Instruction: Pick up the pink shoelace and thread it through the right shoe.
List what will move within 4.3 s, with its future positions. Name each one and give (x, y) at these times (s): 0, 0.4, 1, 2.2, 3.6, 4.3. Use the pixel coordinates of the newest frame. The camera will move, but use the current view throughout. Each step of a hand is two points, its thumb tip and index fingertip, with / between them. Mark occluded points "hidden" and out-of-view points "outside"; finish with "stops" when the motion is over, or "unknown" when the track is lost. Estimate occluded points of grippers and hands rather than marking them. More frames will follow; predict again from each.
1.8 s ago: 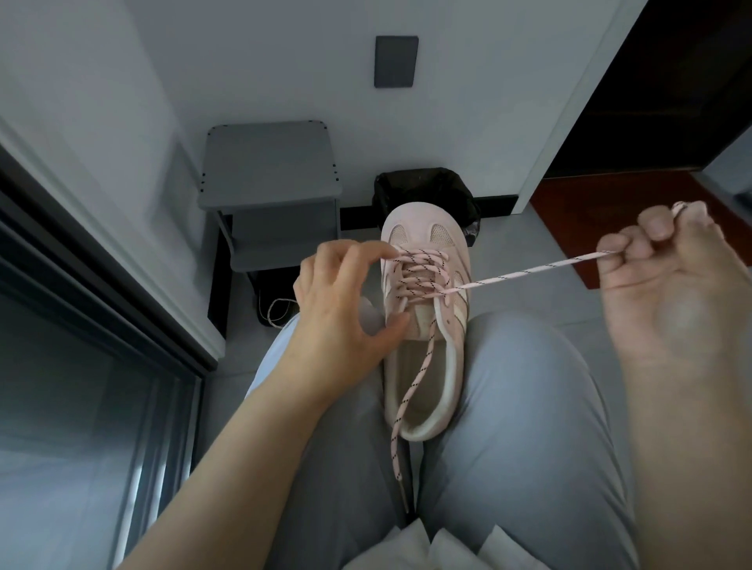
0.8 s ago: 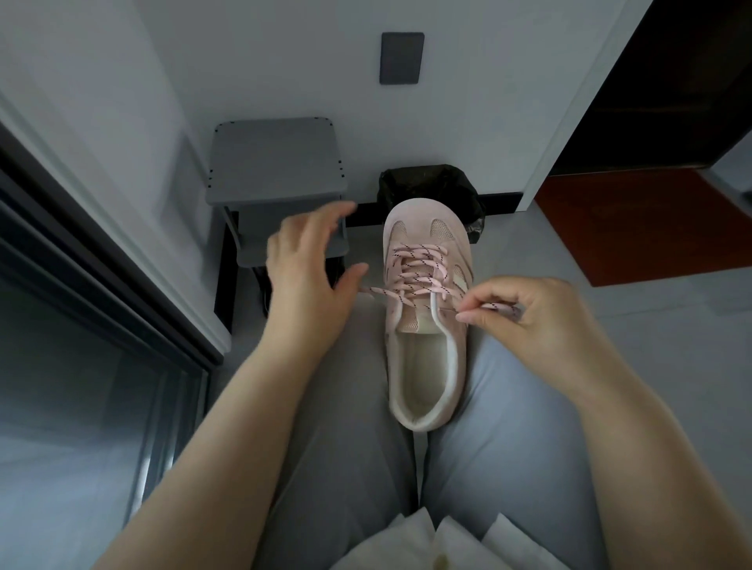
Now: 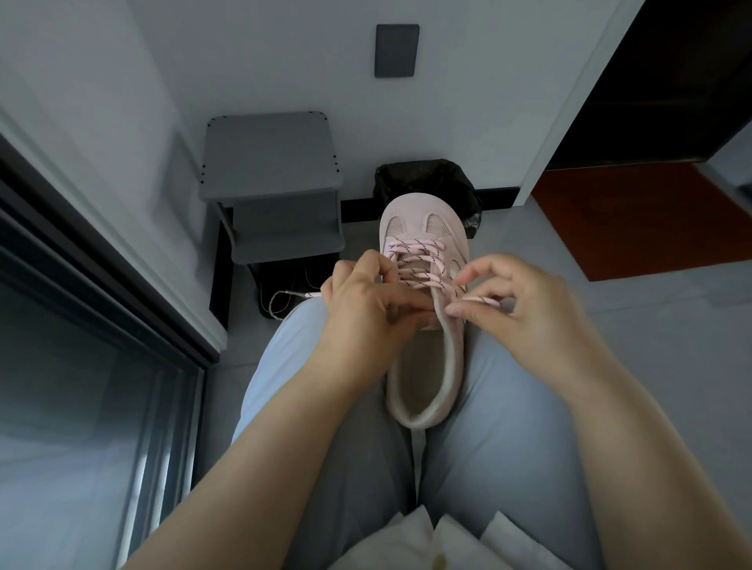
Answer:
pink patterned shoelace: (425, 273) (406, 283) (399, 286) (404, 272) stops
left hand: (448, 310)/(446, 292) (366, 309)/(363, 302) (318, 250)/(328, 260) (346, 240)/(375, 267) (411, 330)/(397, 245) (373, 306)/(378, 302)
right hand: (441, 301)/(455, 292) (420, 304)/(435, 304) (397, 341)/(418, 280) (389, 310)/(400, 307) (382, 311)/(388, 303) (394, 328)/(404, 308)

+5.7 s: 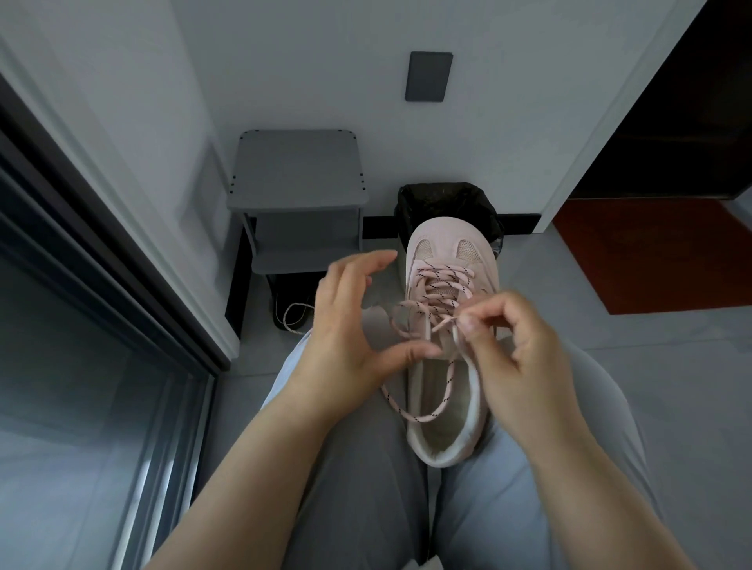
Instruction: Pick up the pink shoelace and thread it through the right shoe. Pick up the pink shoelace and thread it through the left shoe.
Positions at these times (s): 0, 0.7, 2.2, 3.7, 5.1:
pink sneaker (right foot): (450, 336) (453, 337) (447, 340) (450, 320) (438, 337)
pink patterned shoelace: (439, 304) (446, 310) (443, 316) (451, 300) (445, 339)
left hand: (444, 348)/(409, 259) (430, 347)/(416, 299) (433, 277)/(426, 274) (437, 268)/(428, 259) (350, 335)/(345, 340)
right hand: (459, 317)/(461, 328) (544, 303)/(524, 310) (454, 262)/(454, 255) (462, 306)/(469, 257) (382, 347)/(378, 328)

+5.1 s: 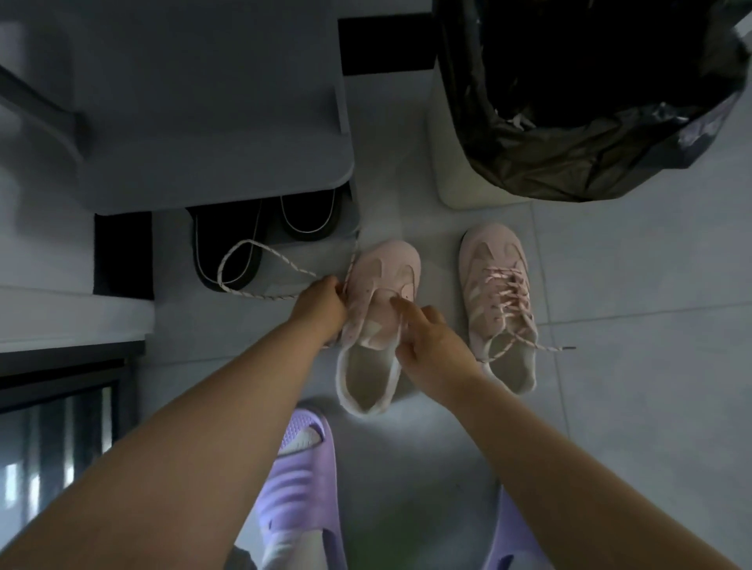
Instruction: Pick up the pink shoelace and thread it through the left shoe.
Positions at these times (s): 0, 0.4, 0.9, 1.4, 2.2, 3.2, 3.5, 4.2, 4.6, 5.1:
pink patterned shoelace: (264, 273) (358, 283) (462, 277) (429, 258) (410, 276) (409, 250) (408, 249) (407, 259) (405, 258) (401, 257)
left hand: (341, 290)/(334, 293) (404, 229)/(399, 247) (251, 269)/(254, 287) (348, 294)/(337, 296) (353, 254)/(371, 268) (370, 320)/(377, 327) (339, 282)/(349, 283) (345, 277)/(358, 277) (363, 287)/(366, 287) (361, 284)/(366, 286)
right hand: (396, 338)/(389, 293) (310, 302)/(308, 282) (712, 258)/(711, 287) (442, 317)/(432, 307) (393, 346)/(389, 362) (397, 323)/(391, 320) (455, 290)/(417, 300) (417, 295)/(405, 298) (385, 310)/(417, 313) (381, 326)/(412, 324)

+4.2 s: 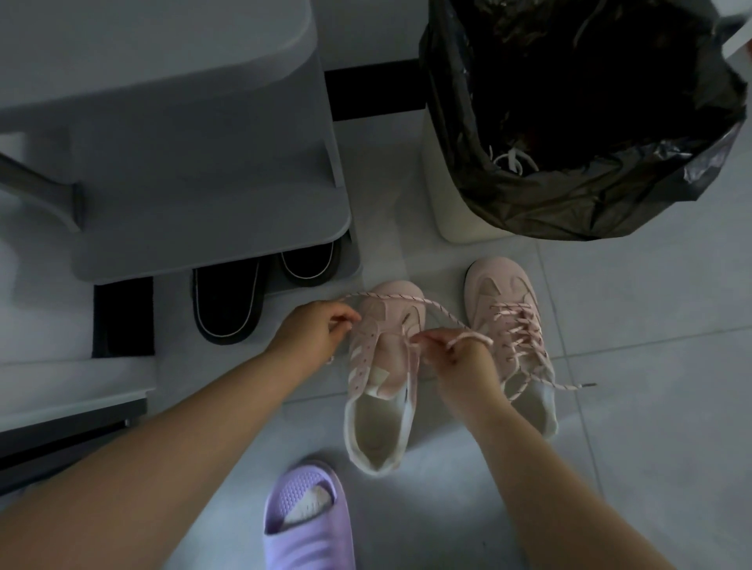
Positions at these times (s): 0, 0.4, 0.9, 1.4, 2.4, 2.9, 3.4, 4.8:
pink patterned shoelace: (411, 300) (409, 299) (404, 297) (395, 298) (393, 302) (389, 302) (406, 287) (392, 306)
left hand: (348, 322)/(361, 321) (367, 331)/(370, 331) (366, 329)/(371, 330) (368, 329)/(378, 325) (376, 346)/(380, 321) (359, 377)/(357, 376) (373, 333)/(368, 326) (389, 360)/(384, 368)
right hand: (424, 338)/(411, 344) (391, 356)/(425, 357) (388, 372)/(420, 370) (398, 363)/(394, 355) (434, 313)/(428, 322) (443, 341)/(440, 337) (405, 356)/(406, 351) (422, 364)/(420, 362)

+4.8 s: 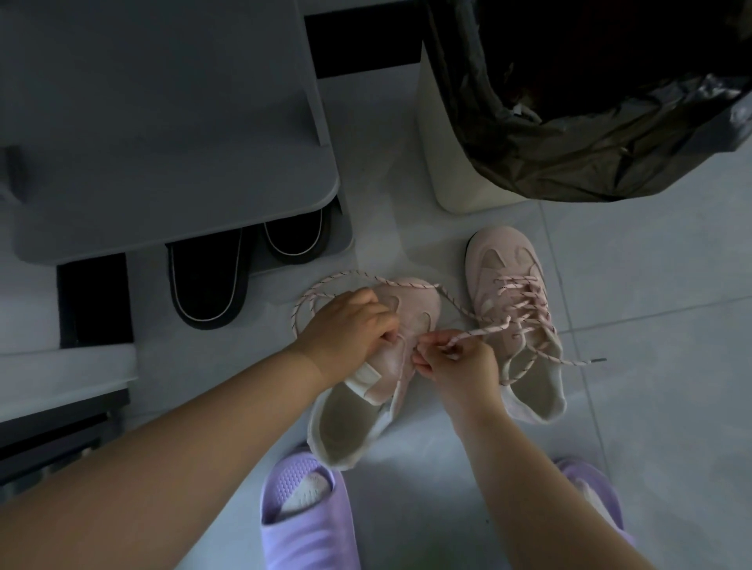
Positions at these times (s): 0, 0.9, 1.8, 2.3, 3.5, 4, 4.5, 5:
pink sneaker (left foot): (376, 369) (375, 371) (377, 374) (387, 385) stops
left hand: (387, 340)/(381, 348) (396, 345)/(408, 354) (402, 350)/(404, 352) (390, 371)/(395, 374) (390, 358)/(401, 358) (392, 354)/(394, 353) (401, 353)/(399, 352) (407, 346)/(403, 351)
right hand: (422, 343)/(419, 342) (401, 367)/(458, 346) (420, 361)/(424, 325) (423, 362)/(412, 351) (408, 342)/(413, 335) (406, 317)/(416, 324) (402, 337)/(406, 341) (406, 354)/(423, 337)

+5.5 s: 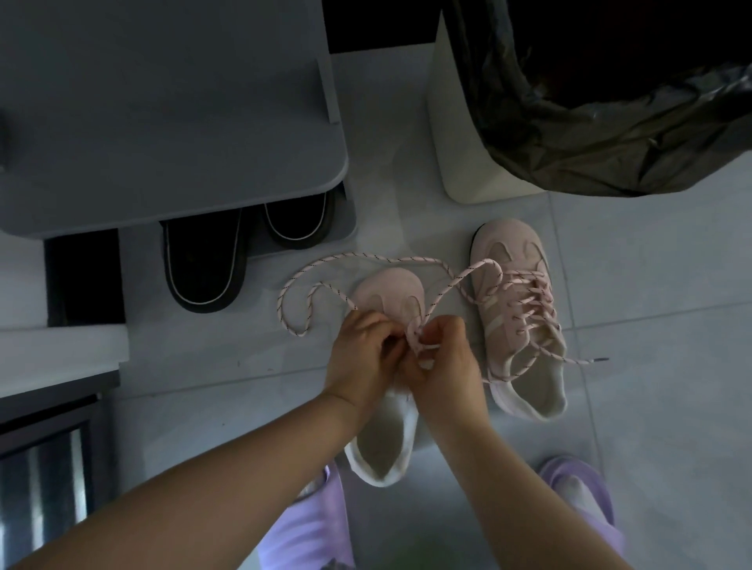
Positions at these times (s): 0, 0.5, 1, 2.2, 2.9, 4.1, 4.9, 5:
pink sneaker (left foot): (385, 374) (391, 366) (390, 364) (373, 380) (376, 388) (403, 379) (394, 372) (392, 373)
pink patterned shoelace: (388, 260) (389, 261) (389, 258) (332, 307) (401, 351) (430, 356) (415, 345) (409, 355)
left hand: (406, 337)/(402, 346) (374, 350)/(387, 345) (392, 349)/(352, 319) (355, 330)/(364, 339) (386, 356)/(361, 323) (378, 390)/(406, 317) (354, 367)/(350, 364) (355, 402)/(334, 435)
right hand: (409, 350)/(426, 333) (424, 337)/(425, 325) (391, 335)/(387, 342) (336, 398)/(327, 412) (463, 329)/(465, 326) (466, 300)/(470, 296) (425, 351)/(426, 332) (418, 353)/(413, 328)

